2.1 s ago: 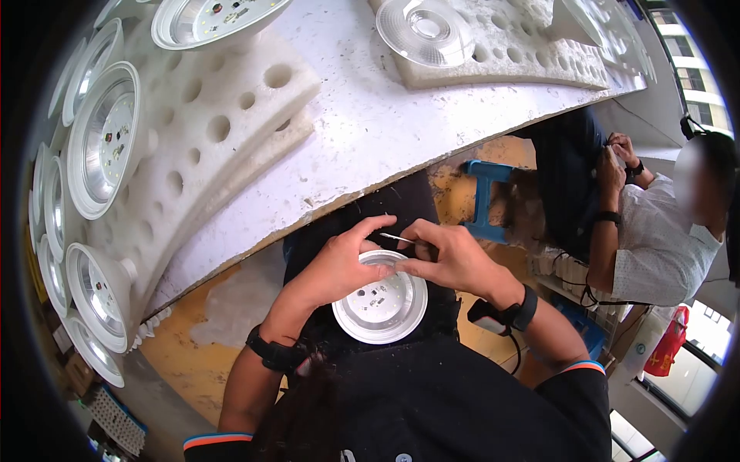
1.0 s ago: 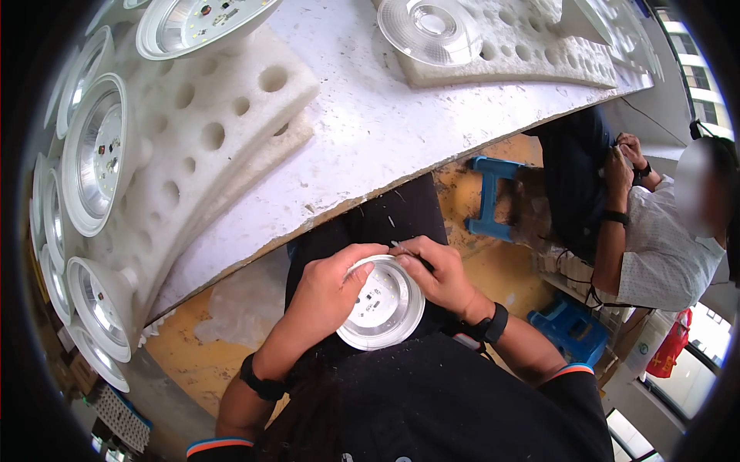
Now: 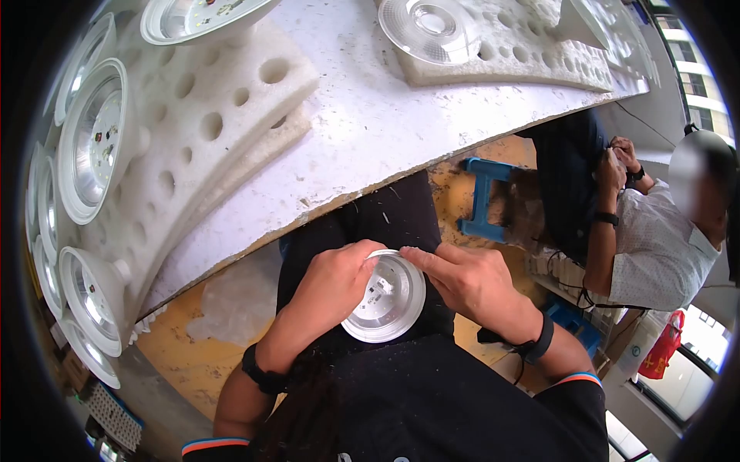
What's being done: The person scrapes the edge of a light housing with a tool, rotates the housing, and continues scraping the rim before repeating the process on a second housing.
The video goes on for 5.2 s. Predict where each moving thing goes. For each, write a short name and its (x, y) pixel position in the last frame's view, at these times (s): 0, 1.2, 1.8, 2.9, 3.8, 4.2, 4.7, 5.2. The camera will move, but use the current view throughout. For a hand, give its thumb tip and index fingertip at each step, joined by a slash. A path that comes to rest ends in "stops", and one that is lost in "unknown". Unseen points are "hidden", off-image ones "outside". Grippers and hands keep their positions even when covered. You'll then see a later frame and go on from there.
white round light housing: (379, 297) (389, 283) (383, 282) (384, 296) (390, 299) (388, 296) (391, 299) (390, 289)
thin metal scraping tool: (405, 255) (415, 239) (395, 234) (415, 257) (405, 259) (414, 265) (433, 266) (423, 252)
left hand: (375, 259)/(382, 249) (394, 244)/(398, 242) (388, 242)/(395, 238) (378, 259)/(389, 244) (387, 268)/(397, 247) (381, 265)/(394, 247) (390, 264)/(398, 251) (390, 255)/(397, 246)
right hand: (431, 270)/(409, 251) (430, 259)/(417, 239) (406, 246)/(405, 235) (423, 269)/(416, 244) (426, 279)/(407, 253) (431, 280)/(415, 260) (450, 279)/(435, 262) (435, 269)/(423, 250)

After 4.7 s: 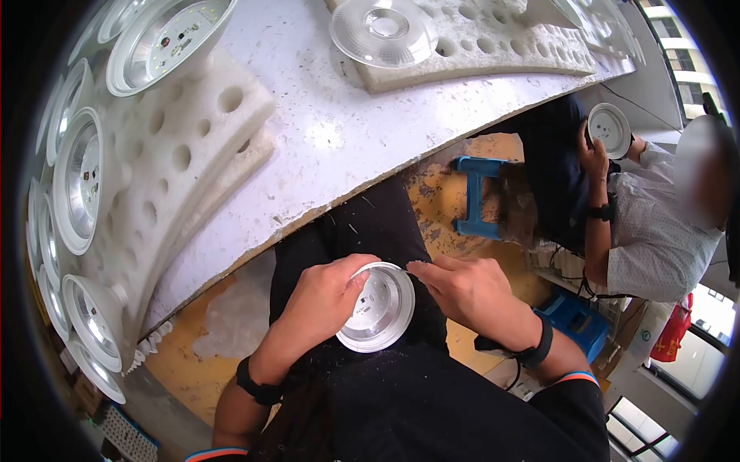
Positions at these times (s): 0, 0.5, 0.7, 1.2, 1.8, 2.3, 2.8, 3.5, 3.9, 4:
white round light housing: (371, 307) (372, 297) (375, 297) (366, 299) (371, 308) (375, 303) (379, 302) (365, 308) (363, 323) (361, 323)
thin metal scraping tool: (412, 271) (403, 258) (394, 254) (367, 254) (400, 261) (393, 260) (415, 274) (430, 287) (392, 283) (391, 284)
left hand: (366, 273)/(375, 259) (369, 264)/(377, 253) (372, 260)/(380, 252) (355, 263)/(365, 248) (364, 272)/(373, 255) (373, 268)/(374, 260) (371, 267)/(371, 265) (353, 273)/(363, 261) (355, 285)/(362, 276) (348, 277)/(356, 276)
right hand: (430, 283)/(413, 268) (417, 274)/(403, 256) (414, 269)/(400, 251) (387, 266)/(380, 258) (418, 273)/(409, 247) (424, 276)/(398, 255) (438, 290)/(414, 269) (433, 298)/(426, 277) (385, 300)/(382, 275) (385, 296)/(379, 278)

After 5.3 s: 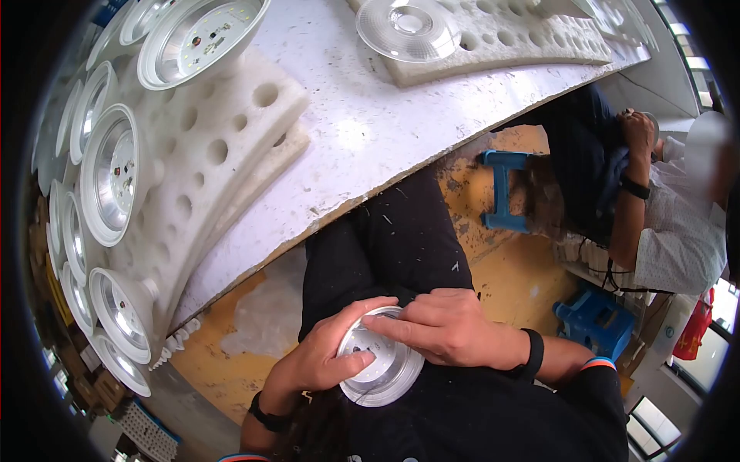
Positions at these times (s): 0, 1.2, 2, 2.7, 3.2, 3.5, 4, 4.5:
thin metal scraping tool: (370, 322) (410, 311) (408, 312) (396, 318) (391, 316) (404, 294) (392, 300) (388, 299)
left hand: (366, 359)/(384, 299) (373, 367)/(397, 307) (369, 363)/(396, 309) (371, 362)/(395, 309) (366, 358)/(394, 305) (368, 352)/(397, 297) (361, 330)/(384, 265) (358, 331)/(374, 268)
right hand: (405, 338)/(367, 318) (434, 320)/(413, 309) (433, 325)/(417, 313) (427, 328)/(411, 316) (416, 325)/(406, 313) (400, 315)/(403, 301) (383, 314)/(382, 299) (369, 311)/(361, 299)

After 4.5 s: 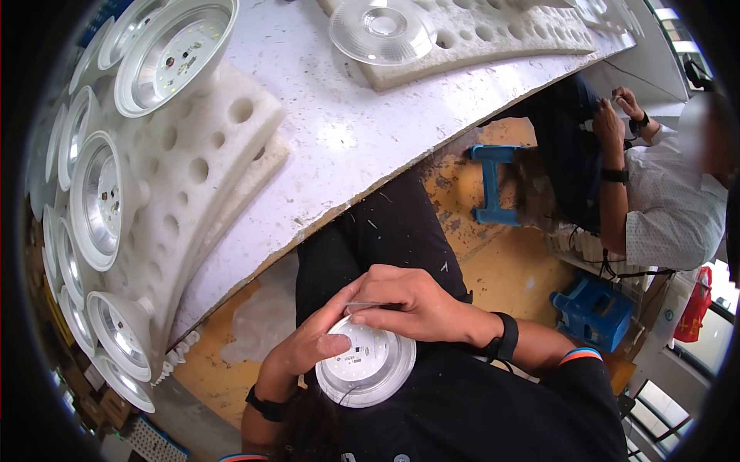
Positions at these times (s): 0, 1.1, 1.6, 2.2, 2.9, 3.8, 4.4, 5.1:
white round light housing: (365, 359) (362, 375) (354, 371) (369, 375) (371, 374) (364, 374) (365, 369) (374, 298)
thin metal scraping tool: (376, 305) (348, 315) (367, 312) (361, 335) (384, 323) (355, 338) (386, 302) hidden
left hand: (346, 339)/(362, 274) (344, 373)/(366, 325) (336, 378)/(357, 320) (344, 360)/(360, 326) (349, 355)/(367, 320) (341, 355)/(358, 320) (358, 355)/(364, 319) (263, 438)/(241, 381)
right hand: (358, 318)/(350, 307) (379, 329)/(346, 306) (392, 325)/(365, 304) (408, 348)/(376, 328) (419, 337)/(386, 321) (384, 348)/(372, 342) (379, 334)/(379, 309) (395, 286)/(381, 274)

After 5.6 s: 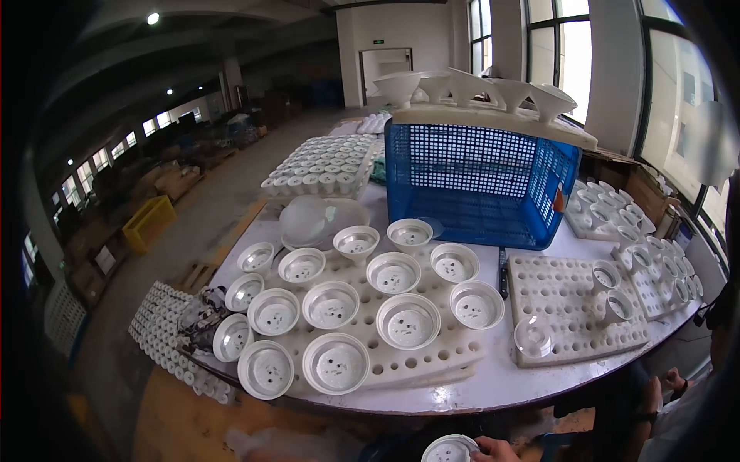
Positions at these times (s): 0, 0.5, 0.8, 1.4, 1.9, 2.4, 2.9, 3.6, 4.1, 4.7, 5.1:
white round light housing: (451, 454) outside outside outside outside outside outside outside stops
thin metal scraping tool: hidden hidden hidden (479, 459) (480, 455) (465, 452) (466, 452) (479, 458) (480, 455) (480, 453) (470, 450)
left hand: outside (410, 448)/(409, 421) (443, 430)/(441, 431) (453, 456)/(464, 448) (454, 453)/(462, 447) (457, 456)/(458, 454) (455, 458)/(460, 456) (461, 457)/(462, 455) (467, 446)/(473, 446) (462, 448)/(471, 446) (460, 458)/(474, 450)
right hand: (471, 452)/(468, 446) (471, 453)/(464, 445) outside/(468, 454) outside/(479, 453) outside/(484, 450) outside/(474, 448) outside/(472, 446) outside/(476, 458) (477, 457)/(473, 454) outside/(484, 447) outside/(477, 443)

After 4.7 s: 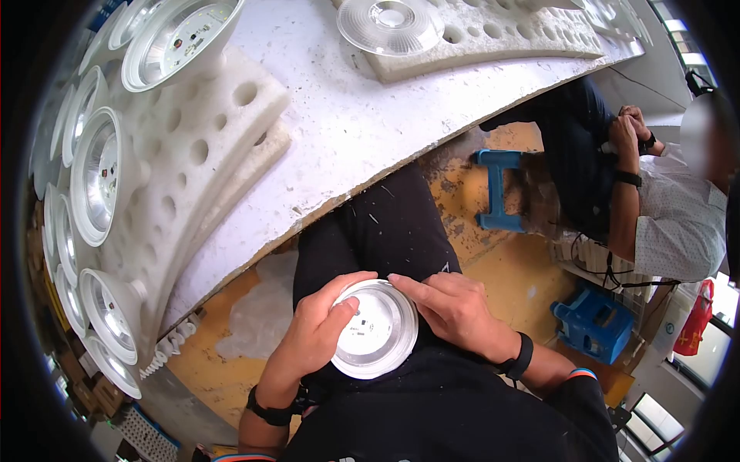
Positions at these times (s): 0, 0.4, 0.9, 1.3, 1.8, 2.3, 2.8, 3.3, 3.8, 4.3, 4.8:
thin metal scraping tool: (393, 283) (368, 296) (401, 292) (373, 301) (382, 293) (408, 290) (407, 275) (399, 274) (396, 280) (370, 291) (388, 279)
left hand: (352, 299)/(371, 276) (363, 311)/(380, 281) (359, 306)/(377, 285) (366, 311)/(379, 288) (361, 308)/(374, 287) (364, 304)/(379, 283) (373, 309)/(378, 281) (350, 278)/(367, 278) (365, 294)/(375, 277) stops
right hand: (415, 301)/(393, 276) (405, 311)/(371, 286) (422, 303)/(403, 286) (417, 316)/(378, 296) (412, 305)/(399, 296) (429, 296)/(423, 287) (396, 290)/(393, 278) (389, 290)/(388, 280) (408, 295)/(393, 272) (408, 302)/(378, 279) (413, 298)/(388, 272)

